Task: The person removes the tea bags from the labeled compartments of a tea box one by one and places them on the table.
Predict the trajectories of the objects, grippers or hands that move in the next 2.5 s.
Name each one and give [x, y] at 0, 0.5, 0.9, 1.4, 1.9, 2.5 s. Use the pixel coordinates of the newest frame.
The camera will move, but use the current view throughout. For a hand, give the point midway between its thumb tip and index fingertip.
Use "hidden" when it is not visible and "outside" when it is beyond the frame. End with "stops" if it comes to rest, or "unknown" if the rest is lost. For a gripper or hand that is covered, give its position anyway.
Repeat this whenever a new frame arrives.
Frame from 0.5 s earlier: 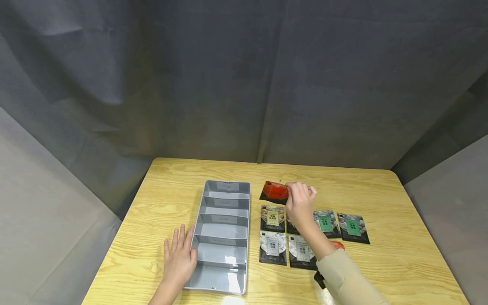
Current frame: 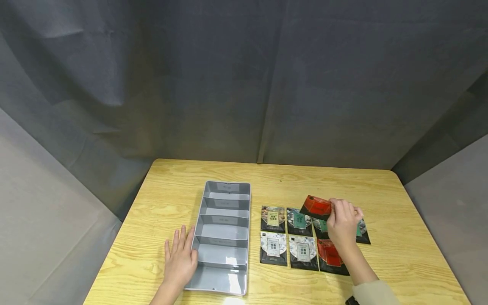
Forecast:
red and black tea bag: [317, 208] [359, 226] [374, 247] [368, 259] [364, 262] hidden
right hand: [336, 202] [380, 220] [391, 238] [382, 247] [378, 250] unknown

